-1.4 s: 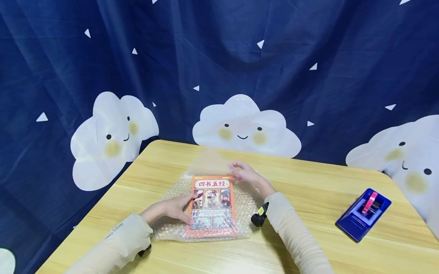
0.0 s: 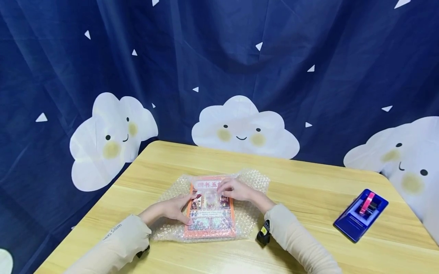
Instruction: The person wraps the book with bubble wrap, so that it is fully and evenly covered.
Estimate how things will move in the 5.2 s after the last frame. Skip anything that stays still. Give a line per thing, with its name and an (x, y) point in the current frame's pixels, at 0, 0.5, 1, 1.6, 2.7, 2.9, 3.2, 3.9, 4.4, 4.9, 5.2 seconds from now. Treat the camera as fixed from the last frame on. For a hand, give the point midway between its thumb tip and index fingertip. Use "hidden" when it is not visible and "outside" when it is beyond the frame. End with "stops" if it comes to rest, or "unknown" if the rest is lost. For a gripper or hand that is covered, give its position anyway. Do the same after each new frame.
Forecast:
left hand: (193, 210) (193, 210) (199, 208) (201, 217) stops
right hand: (218, 196) (215, 205) (215, 206) (216, 204) (255, 172) (263, 172) (270, 172) (251, 183) (239, 183) (227, 185) (222, 188)

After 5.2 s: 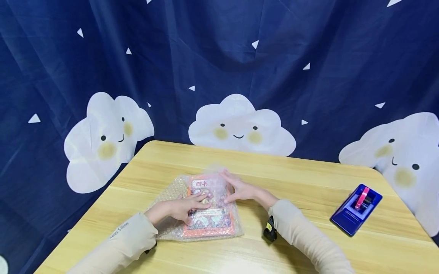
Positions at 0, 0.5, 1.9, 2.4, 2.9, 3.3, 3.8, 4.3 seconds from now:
left hand: (201, 216) (200, 215) (200, 217) (197, 218) (199, 217) (199, 216) (191, 214) (169, 209)
right hand: (220, 187) (217, 190) (212, 186) stops

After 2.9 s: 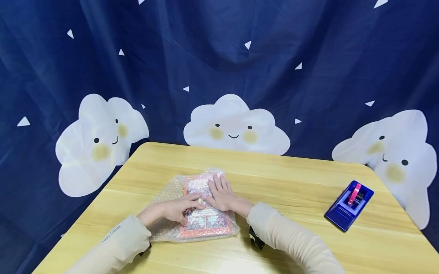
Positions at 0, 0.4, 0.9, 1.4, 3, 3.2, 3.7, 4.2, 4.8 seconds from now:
clear bubble wrap sheet: (198, 207) (197, 208) (196, 208) (195, 208) (198, 207) (201, 207) (205, 207) stops
left hand: (195, 218) (195, 217) (187, 215) (165, 211) unknown

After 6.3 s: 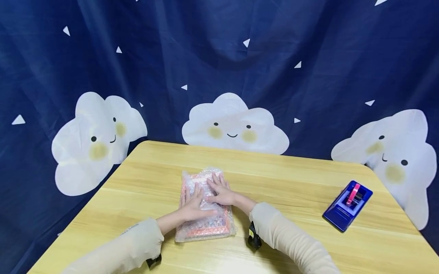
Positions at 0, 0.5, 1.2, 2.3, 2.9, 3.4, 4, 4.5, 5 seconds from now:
right hand: (204, 189) (205, 190) (206, 190) (217, 200) (235, 209) (261, 208) (293, 205) (314, 209) (347, 215)

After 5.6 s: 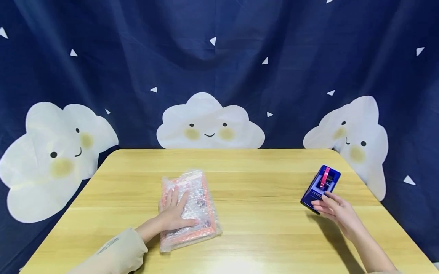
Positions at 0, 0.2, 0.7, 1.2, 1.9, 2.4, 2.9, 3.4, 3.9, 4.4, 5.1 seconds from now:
right hand: (326, 194) (321, 191) (322, 191) (318, 190) (320, 187) (318, 189) (313, 199) (307, 205) (313, 212) (321, 205) (320, 193)

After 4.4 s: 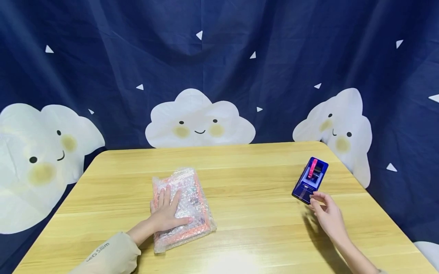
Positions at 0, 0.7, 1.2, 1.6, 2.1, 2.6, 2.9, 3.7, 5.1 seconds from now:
right hand: (312, 197) (311, 185) (306, 185) (306, 185) (305, 186) (305, 186) (305, 187) (305, 183) (303, 184)

